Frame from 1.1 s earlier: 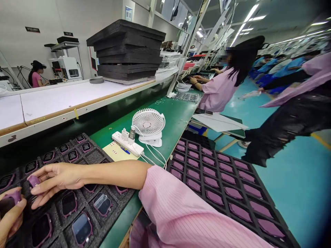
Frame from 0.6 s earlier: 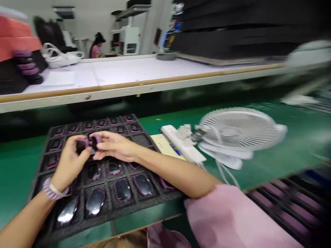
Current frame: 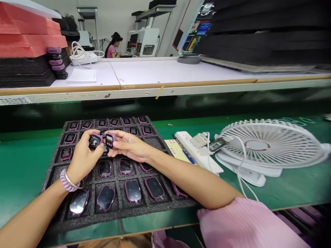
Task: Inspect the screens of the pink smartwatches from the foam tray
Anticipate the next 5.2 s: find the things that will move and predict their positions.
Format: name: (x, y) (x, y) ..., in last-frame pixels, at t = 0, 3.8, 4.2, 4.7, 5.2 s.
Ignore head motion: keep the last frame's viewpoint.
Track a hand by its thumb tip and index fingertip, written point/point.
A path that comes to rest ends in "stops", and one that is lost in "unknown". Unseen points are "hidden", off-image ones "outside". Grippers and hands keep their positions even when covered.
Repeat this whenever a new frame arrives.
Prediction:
pink smartwatch: (94, 141) (98, 136) (100, 139) (101, 142) (102, 142)
left hand: (101, 143)/(98, 132) (105, 136)/(99, 126) (104, 143)/(101, 130) (105, 146)/(102, 134) (105, 146)/(102, 135)
right hand: (111, 146)/(105, 134) (109, 135)/(105, 130) (115, 144)/(109, 131) (114, 145)/(110, 133) (116, 147)/(110, 134)

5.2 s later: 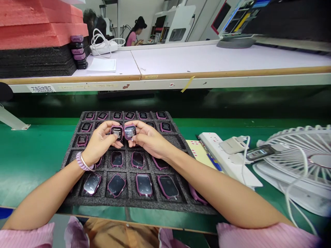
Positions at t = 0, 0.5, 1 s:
right hand: (131, 139)/(125, 126) (131, 140)/(125, 126) (129, 133)/(126, 126)

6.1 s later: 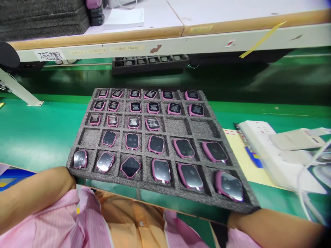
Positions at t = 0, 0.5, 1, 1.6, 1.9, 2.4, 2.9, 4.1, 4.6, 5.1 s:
pink smartwatch: hidden hidden (115, 77) (137, 93) (142, 98) (141, 98) (140, 99) (140, 84) hidden hidden
pink smartwatch: hidden hidden hidden (168, 98) (168, 100) (168, 102) (167, 102) (169, 90) hidden hidden

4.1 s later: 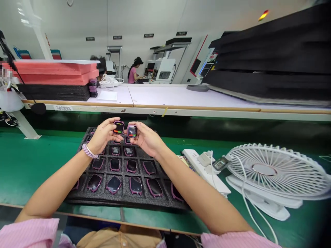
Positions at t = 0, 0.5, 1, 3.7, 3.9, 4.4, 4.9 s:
pink smartwatch: (118, 127) (118, 82) (117, 82) (110, 115) (140, 138) (147, 150) (148, 153)
pink smartwatch: (132, 131) (140, 84) (139, 83) (180, 133) (166, 150) (171, 148) (162, 153)
left hand: (118, 126)/(120, 119) (122, 91)/(118, 72) (123, 95)/(119, 67) (120, 120)/(117, 110) (144, 145)/(144, 131) (150, 156)/(149, 147) (103, 154)/(97, 154)
right hand: (132, 122)/(129, 124) (137, 88)/(136, 77) (137, 95)/(134, 73) (185, 130)/(177, 128) (161, 146)/(161, 143) (165, 155)/(165, 142) (154, 156)/(149, 147)

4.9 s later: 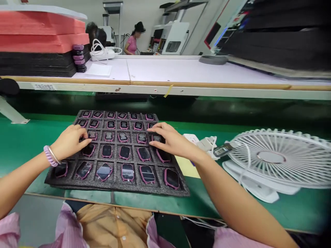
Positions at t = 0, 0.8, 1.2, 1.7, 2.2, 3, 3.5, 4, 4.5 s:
pink smartwatch: (88, 149) (94, 122) (103, 124) (103, 128) stops
pink smartwatch: (107, 152) (105, 134) (110, 127) (111, 128) stops
left hand: (93, 141)/(87, 141) (93, 130)/(96, 123) (110, 126)/(110, 124) (108, 130)/(107, 121) stops
right hand: (148, 142)/(144, 132) (101, 141)/(106, 135) (111, 130)/(110, 123) (112, 130)/(110, 124) (112, 130)/(110, 125) (112, 131)/(110, 124) stops

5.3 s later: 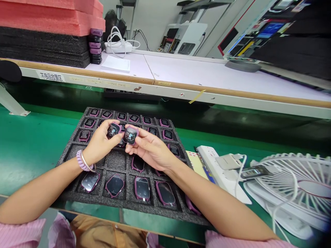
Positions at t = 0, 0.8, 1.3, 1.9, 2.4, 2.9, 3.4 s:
pink smartwatch: (113, 131) (120, 132) (121, 132) (120, 134) (122, 133) stops
left hand: (123, 134)/(119, 122) (124, 138)/(122, 126) (124, 138)/(123, 126) (126, 136)/(123, 127) (125, 141)/(124, 125) (125, 137)/(126, 128) (126, 135)/(126, 127)

